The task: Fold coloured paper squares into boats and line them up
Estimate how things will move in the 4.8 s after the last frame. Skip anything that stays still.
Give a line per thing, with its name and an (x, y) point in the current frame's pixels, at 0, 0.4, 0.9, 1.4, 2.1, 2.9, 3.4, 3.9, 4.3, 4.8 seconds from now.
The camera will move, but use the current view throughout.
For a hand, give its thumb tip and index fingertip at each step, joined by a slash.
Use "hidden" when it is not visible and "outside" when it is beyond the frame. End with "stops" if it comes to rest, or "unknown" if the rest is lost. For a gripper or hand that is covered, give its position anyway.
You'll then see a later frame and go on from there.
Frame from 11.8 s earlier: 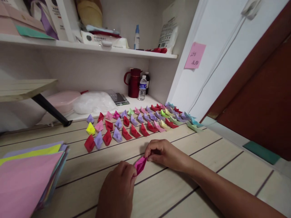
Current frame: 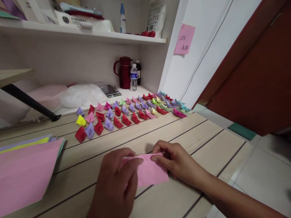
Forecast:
light pink paper square: (147, 170) (148, 172) (145, 178) outside outside outside outside outside outside outside
left hand: (131, 167)/(142, 161) (138, 173)/(147, 167) (140, 178)/(146, 169) outside outside outside unknown
right hand: (152, 157)/(155, 160) (154, 165)/(150, 166) (156, 179)/(144, 175) outside outside outside/(158, 191) outside/(160, 200) outside (157, 210)/outside (161, 215)/outside

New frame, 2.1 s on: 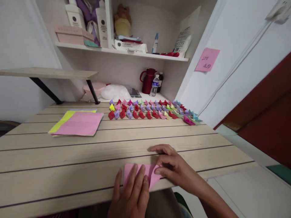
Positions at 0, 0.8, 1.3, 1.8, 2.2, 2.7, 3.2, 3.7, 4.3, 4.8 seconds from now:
light pink paper square: (143, 176) (144, 177) (145, 176) (145, 177) (145, 179) (145, 179) (143, 177) (143, 178) (146, 183) (146, 182)
left hand: (141, 192)/(148, 179) (130, 195)/(144, 177) unknown
right hand: (156, 171)/(159, 173) (157, 175)/(155, 155) (152, 176)/(155, 161) (157, 172)/(158, 170) (152, 165)/(158, 173) (153, 168)/(161, 176) (157, 167)/(157, 171) (156, 166)/(154, 167) (151, 165)/(157, 165) (151, 165)/(157, 165)

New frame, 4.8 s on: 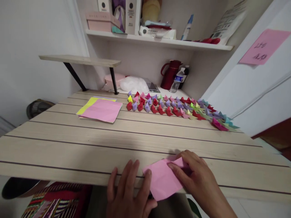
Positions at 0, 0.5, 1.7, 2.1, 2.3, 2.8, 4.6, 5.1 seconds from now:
light pink paper square: (164, 178) (165, 178) (165, 177) (167, 174) (173, 173) (168, 172) (168, 168) (167, 168)
left hand: (149, 192)/(151, 174) (137, 187)/(152, 171) (151, 189)/(152, 169) (150, 189)/(151, 168) (149, 187)/(153, 166) (153, 186)/(153, 164) unknown
right hand: (170, 163)/(176, 164) (172, 163)/(177, 165) (175, 164)/(177, 166) (183, 157)/(182, 146) (199, 161)/(192, 143) (168, 193)/(160, 171) (177, 157)/(181, 157) (174, 160)/(174, 150)

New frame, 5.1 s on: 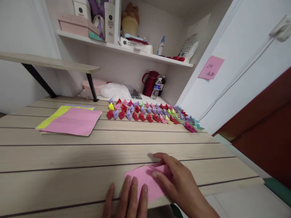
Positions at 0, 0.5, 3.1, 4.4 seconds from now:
right hand: (155, 171)/(154, 160) (155, 162)/(159, 171) (176, 217)/(160, 193) (167, 214)/(156, 198)

